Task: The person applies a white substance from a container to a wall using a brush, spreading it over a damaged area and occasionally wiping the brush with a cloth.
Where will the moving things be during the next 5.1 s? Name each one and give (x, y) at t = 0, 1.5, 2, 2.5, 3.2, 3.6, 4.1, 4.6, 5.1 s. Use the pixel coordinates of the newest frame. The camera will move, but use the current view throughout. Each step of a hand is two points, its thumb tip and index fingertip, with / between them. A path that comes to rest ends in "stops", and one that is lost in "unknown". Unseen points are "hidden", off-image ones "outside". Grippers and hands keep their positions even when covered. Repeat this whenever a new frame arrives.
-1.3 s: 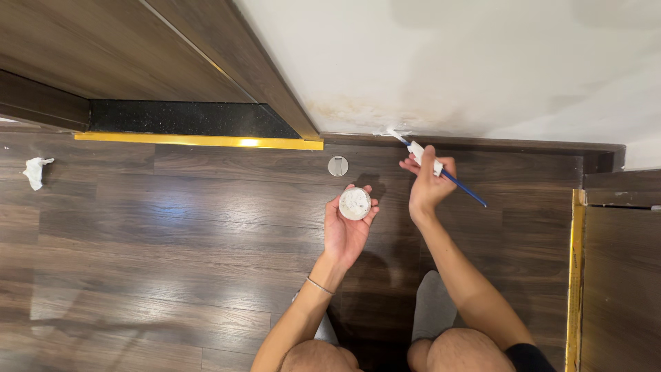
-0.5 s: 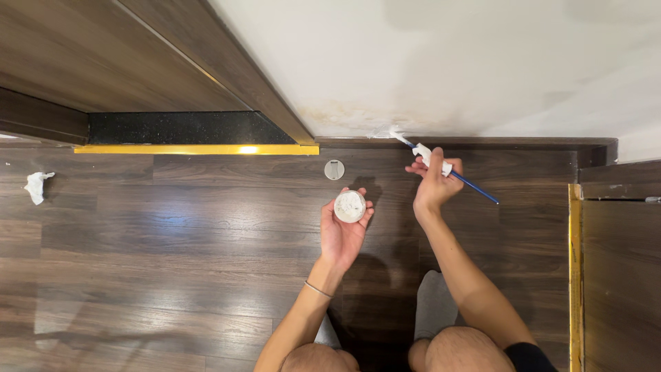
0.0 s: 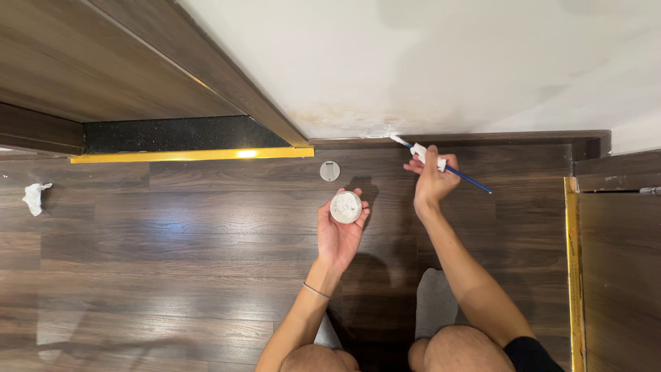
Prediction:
small round jar of white paste: (346, 207) (345, 206) (344, 205) (343, 206) (341, 204) (341, 204) (359, 208) (349, 213) (331, 216)
blue paintbrush wrapped in white tissue: (441, 164) (446, 163) (441, 159) (448, 164) (450, 166) (448, 163) (476, 199) (458, 223) (397, 264)
left hand: (331, 200)/(344, 191) (330, 198)/(342, 190) (329, 199)/(342, 190) (328, 198)/(341, 190) (327, 196)/(340, 188) (328, 197)/(341, 189) (344, 199)/(357, 192) (329, 202)/(350, 193) (309, 210)/(324, 193)
right hand: (433, 146)/(431, 157) (441, 145)/(435, 155) (435, 142)/(431, 152) (443, 146)/(437, 155) (446, 146)/(441, 157) (443, 145)/(438, 154) (473, 187)/(463, 183) (447, 217)/(439, 215) (366, 253)/(369, 245)

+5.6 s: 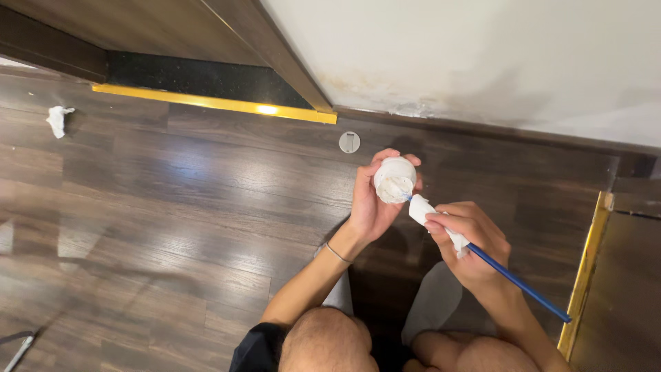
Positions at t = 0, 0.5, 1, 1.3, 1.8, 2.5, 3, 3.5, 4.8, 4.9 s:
blue paintbrush wrapped in white tissue: (465, 243) (462, 245) (486, 228) (500, 212) (541, 215) (517, 160) (516, 152) (506, 158) (479, 163) (479, 158)
left hand: (376, 161)/(396, 153) (379, 166)/(397, 161) (382, 169)/(400, 163) (383, 168)/(401, 162) (389, 161)/(403, 155) (390, 165)/(405, 160) stops
right hand: (425, 221)/(436, 213) (424, 222)/(435, 216) (446, 209)/(446, 209) (466, 196)/(453, 203) (538, 198)/(524, 197) (506, 135)/(497, 141) (510, 130)/(502, 135) (491, 139)/(489, 137) (464, 149)/(463, 140) (463, 144)/(462, 135)

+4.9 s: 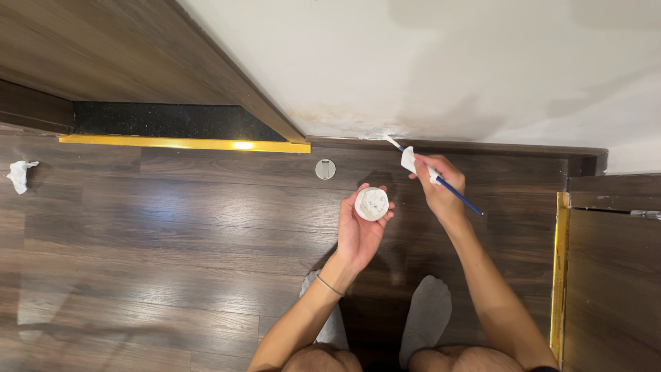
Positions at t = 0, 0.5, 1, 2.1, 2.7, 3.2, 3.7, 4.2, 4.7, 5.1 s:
blue paintbrush wrapped in white tissue: (433, 174) (449, 172) (439, 169) (433, 172) (426, 175) (433, 175) (432, 182) (425, 175) (434, 179) (443, 177)
right hand: (417, 163)/(415, 155) (441, 154)/(442, 168) (425, 152)/(429, 161) (419, 157)/(424, 164) (413, 159)/(419, 169) (420, 159)/(426, 168) (423, 166)/(427, 173) (411, 160)/(416, 168) (427, 164)/(431, 173) (435, 159)/(439, 171)

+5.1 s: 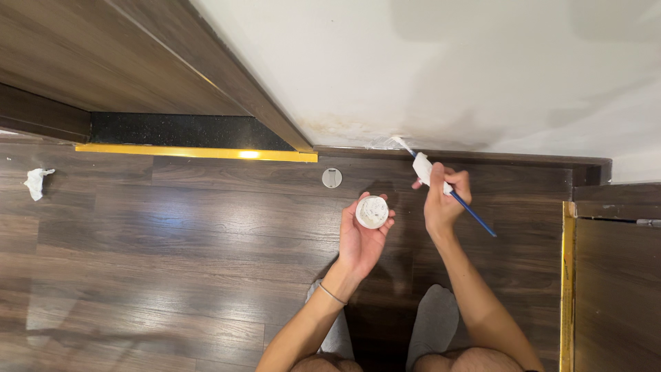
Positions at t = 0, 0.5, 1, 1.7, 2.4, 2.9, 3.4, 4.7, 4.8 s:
blue paintbrush wrapped in white tissue: (444, 186) (452, 182) (462, 177) (445, 188) (440, 191) (427, 191) (440, 188) (426, 195) (420, 198)
right hand: (435, 168)/(440, 179) (436, 166)/(444, 172) (440, 167)/(447, 168) (425, 171)/(438, 174) (422, 172)/(435, 176) (409, 176)/(422, 179) (423, 172)/(436, 175) (413, 180)/(425, 184) (404, 184)/(414, 184)

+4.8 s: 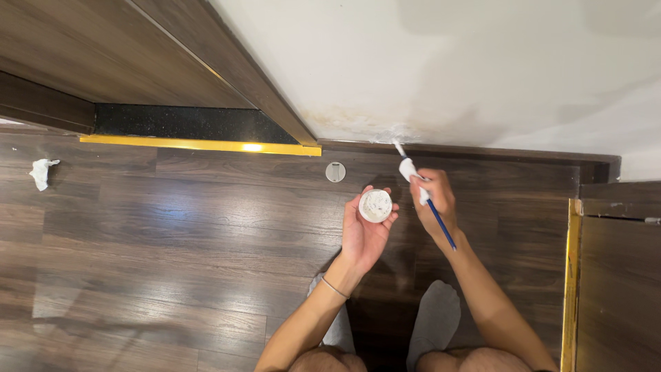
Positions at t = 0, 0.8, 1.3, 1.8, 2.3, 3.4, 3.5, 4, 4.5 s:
right hand: (409, 181)/(419, 180) (420, 177)/(431, 180) (417, 179)/(428, 182) (422, 182)/(433, 187) (415, 181)/(427, 185) (409, 181)/(419, 185) (402, 183)/(413, 188) (408, 178)/(420, 182) (399, 175)/(408, 177)

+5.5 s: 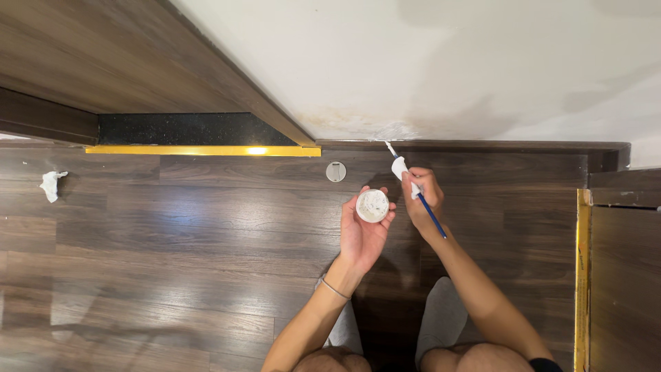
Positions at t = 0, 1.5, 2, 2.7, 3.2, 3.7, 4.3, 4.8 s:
blue paintbrush wrapped in white tissue: (415, 190) (441, 183) (446, 189) (429, 189) (432, 189) (421, 184) (444, 175) (453, 167)
right hand: (401, 176)/(412, 179) (423, 166)/(435, 171) (428, 173)/(443, 178) (413, 177)/(424, 179) (416, 174)/(427, 177) (402, 173)/(411, 172) (430, 157)/(436, 173) (442, 146)/(443, 163)

